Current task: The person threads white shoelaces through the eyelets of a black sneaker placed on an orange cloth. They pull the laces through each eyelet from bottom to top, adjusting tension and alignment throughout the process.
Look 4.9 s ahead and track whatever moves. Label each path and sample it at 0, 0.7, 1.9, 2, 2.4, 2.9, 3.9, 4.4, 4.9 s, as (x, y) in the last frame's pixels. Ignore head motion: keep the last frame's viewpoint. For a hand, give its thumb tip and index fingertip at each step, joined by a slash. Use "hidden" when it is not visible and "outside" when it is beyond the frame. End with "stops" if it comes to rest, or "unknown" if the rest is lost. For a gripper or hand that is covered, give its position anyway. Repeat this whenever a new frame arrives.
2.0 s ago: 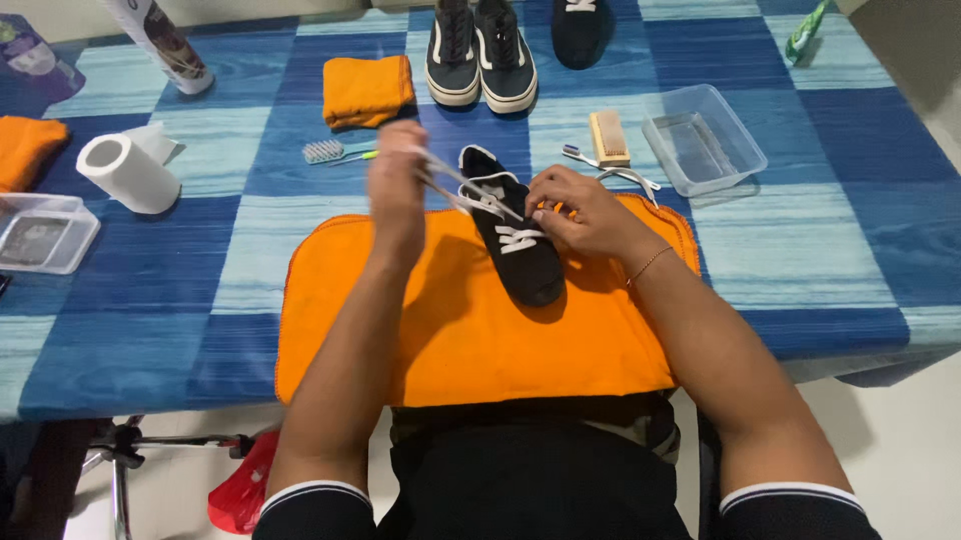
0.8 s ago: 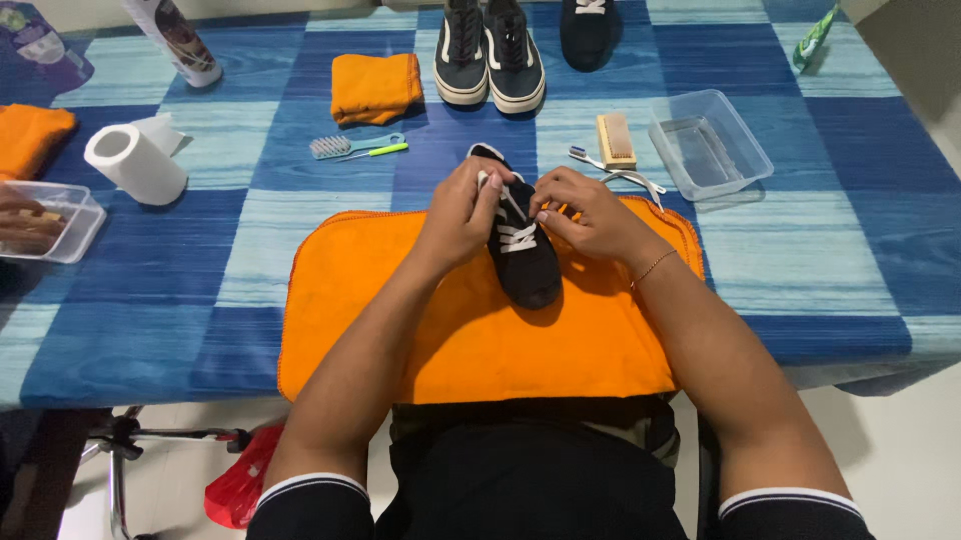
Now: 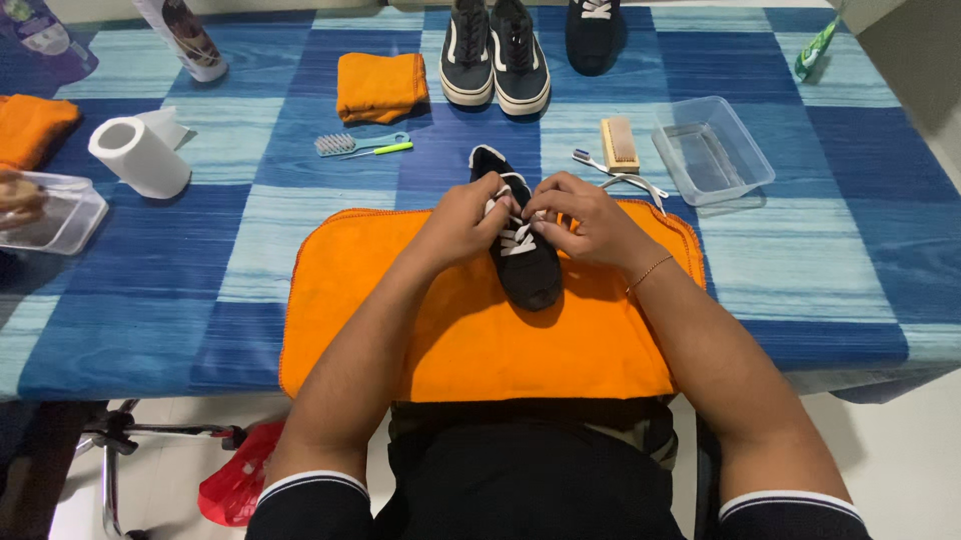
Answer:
white shoelace: (517, 229) (518, 233) (519, 235) (520, 234) (523, 231) (526, 225) (511, 223) (522, 233) (552, 223)
left hand: (507, 201)/(507, 203) (513, 224)/(510, 223) (521, 229)/(516, 220) (521, 231)/(518, 220) (523, 228)/(520, 223) (521, 223)/(517, 216) (471, 177)/(487, 160) (543, 210)/(550, 209) (535, 227)/(535, 181)
right hand: (534, 220)/(524, 213) (526, 218)/(533, 217) (527, 229)/(528, 226) (527, 230)/(529, 229) (528, 220)/(538, 230) (545, 203)/(531, 190) (529, 216)/(518, 201) (513, 239)/(510, 179) (636, 130)/(625, 142)

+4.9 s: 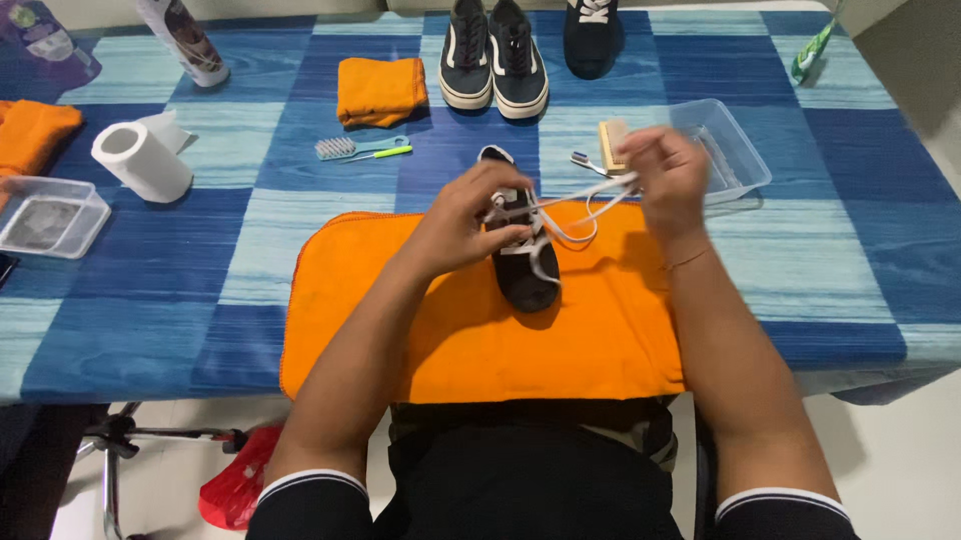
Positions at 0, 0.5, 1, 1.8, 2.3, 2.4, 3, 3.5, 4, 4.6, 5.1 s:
white shoelace: (548, 225) (548, 221) (543, 221) (523, 217) (499, 217) (497, 219) (543, 223) (541, 220) (538, 218) (547, 229) (533, 225)
left hand: (531, 229)/(530, 184) (500, 196)/(507, 167) (491, 206)/(489, 205) (482, 220)/(466, 222) (389, 145)/(397, 157) (400, 143)/(418, 145) (540, 257)/(529, 250) (499, 241)/(478, 250) (493, 197)/(476, 163) (522, 212)/(507, 210) (511, 219)/(499, 227)
right hand: (630, 133)/(619, 144) (775, 110)/(753, 108) (753, 97)/(788, 75) (615, 161)/(616, 151) (565, 233)/(548, 219) (551, 234)/(541, 208) (545, 237)/(527, 224) (710, 105)/(689, 103) (856, 109)/(831, 81) (582, 171)/(574, 193) (550, 210)/(535, 187)

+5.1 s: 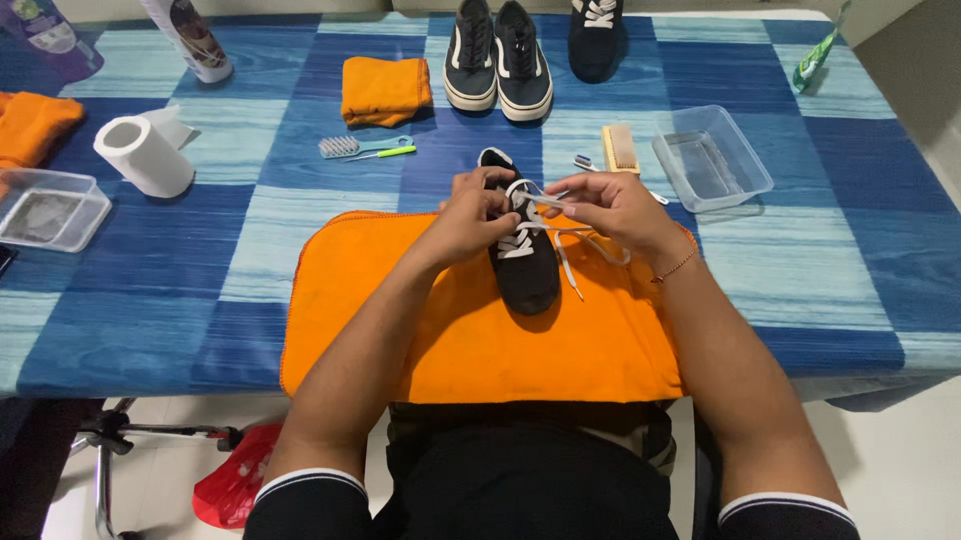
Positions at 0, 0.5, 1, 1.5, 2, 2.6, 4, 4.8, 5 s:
white shoelace: (542, 226) (540, 234) (542, 230) (534, 232) (530, 232) (522, 229) (515, 223) (527, 231) (522, 232)
left hand: (518, 220)/(507, 227) (530, 233)/(515, 229) (527, 226)/(515, 227) (518, 222)/(514, 226) (518, 219)/(520, 218) (493, 176)/(494, 180) (419, 135)/(444, 145) (526, 217)/(519, 196) (522, 213)/(518, 217)
right hand: (559, 211)/(544, 189) (544, 244)/(542, 240) (566, 217)/(562, 213) (539, 210)/(536, 209) (536, 209)/(538, 214) (541, 199)/(533, 196) stops

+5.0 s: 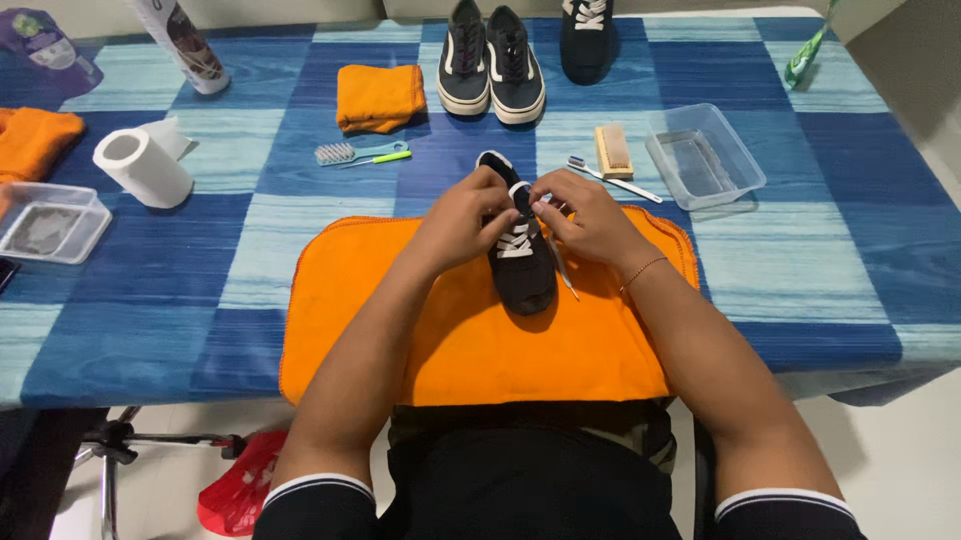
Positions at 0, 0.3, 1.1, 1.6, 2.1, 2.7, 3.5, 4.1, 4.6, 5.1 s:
black sneaker: (518, 239) (509, 236) (501, 232) (504, 246) (500, 247) (506, 251) stops
left hand: (515, 214)/(511, 218) (495, 179)/(500, 199) (502, 197)/(506, 187) (491, 184)/(491, 182) (480, 233)/(491, 218) (489, 237)/(486, 227) (490, 198)/(488, 182) (488, 177)/(482, 165) (466, 192)/(472, 188) (522, 245)/(521, 245)
right hand: (534, 200)/(528, 199) (533, 203)/(528, 199) (546, 219)/(544, 205) (563, 251)/(551, 234) (585, 202)/(571, 192) (601, 152)/(592, 147) (494, 187)/(491, 190) (481, 208)/(493, 201) (718, 47)/(696, 78) (908, 37)/(871, 34)

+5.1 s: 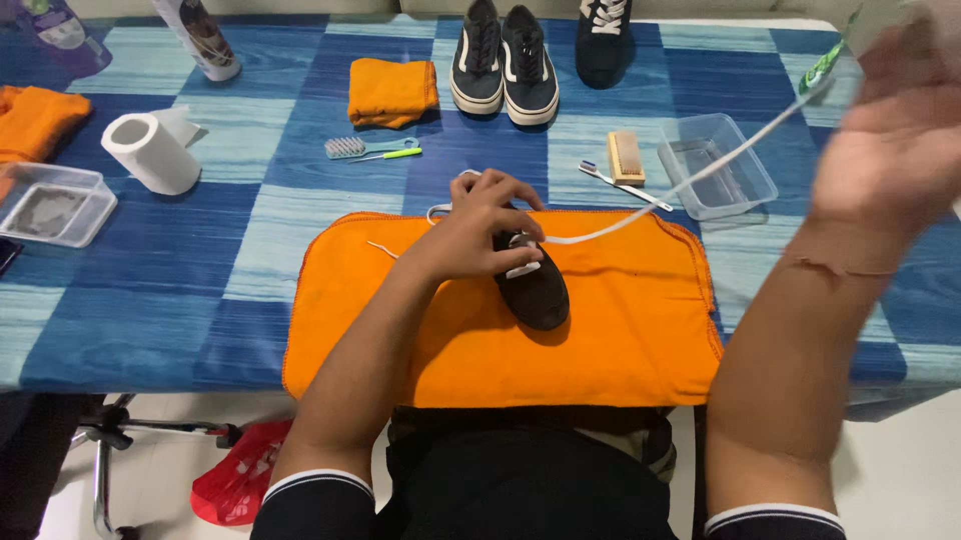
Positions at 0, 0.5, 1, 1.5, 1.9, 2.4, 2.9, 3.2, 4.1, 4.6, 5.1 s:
white shoelace: (541, 243) (521, 250) (524, 248) (519, 246) (517, 247) (513, 249) (509, 254) (509, 257) (513, 249) stops
left hand: (535, 248)/(534, 247) (495, 224)/(495, 225) (492, 240)/(490, 233) (504, 223)/(504, 225) (503, 219)/(508, 217) (505, 220)/(507, 210) (499, 223)/(509, 210) (497, 222)/(506, 212) (498, 247)/(510, 217) (495, 246)/(504, 223) (487, 247)/(494, 225)
right hand: (945, 56)/(907, 51) (531, 252)/(533, 236) (537, 210)/(539, 223) (517, 222)/(515, 228) (518, 227)/(514, 225) (512, 228)/(513, 230) (497, 236)/(508, 235) (487, 239)/(508, 241) (513, 232)/(513, 225) (508, 242)/(503, 234) (517, 212)/(522, 215)

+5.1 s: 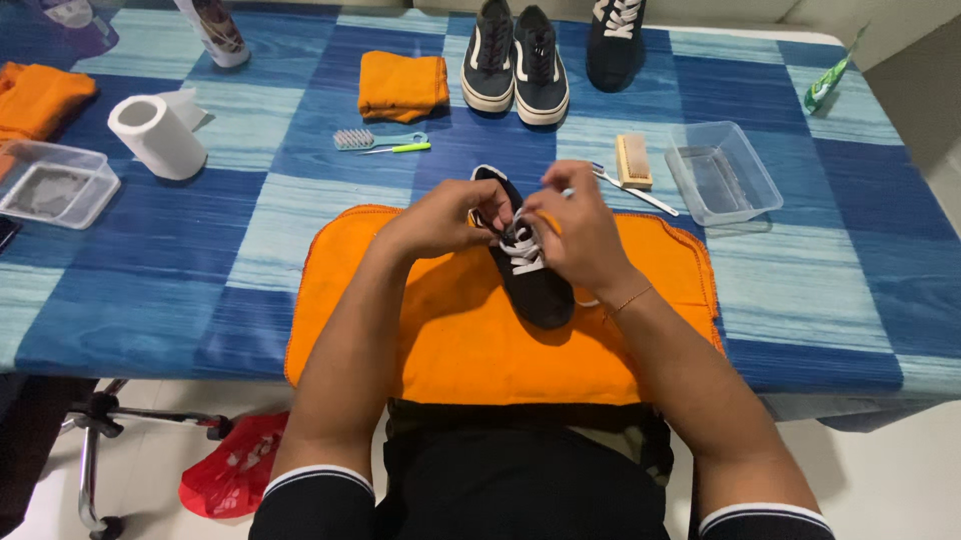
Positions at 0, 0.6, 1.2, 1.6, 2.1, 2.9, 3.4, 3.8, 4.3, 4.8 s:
white shoelace: (524, 245) (542, 243) (541, 249) (544, 260) (535, 251) (536, 240) (532, 250) (531, 245) (541, 235) (532, 246)
left hand: (497, 244)/(505, 222) (523, 234)/(522, 232) (517, 212)/(513, 212) (514, 212)/(509, 212) (518, 213)/(515, 217) (513, 234)/(513, 239) (522, 231)/(523, 236) (513, 227)/(511, 233) (502, 239)/(508, 228) (512, 235)/(515, 227)
right hand: (529, 210)/(534, 213) (567, 173)/(566, 174) (581, 256)/(558, 223) (641, 231)/(629, 208) (524, 212)/(534, 211) (779, 125)/(767, 140) (549, 222)/(550, 210) (555, 204)/(563, 213) (631, 178)/(635, 185) (536, 225)/(542, 226)

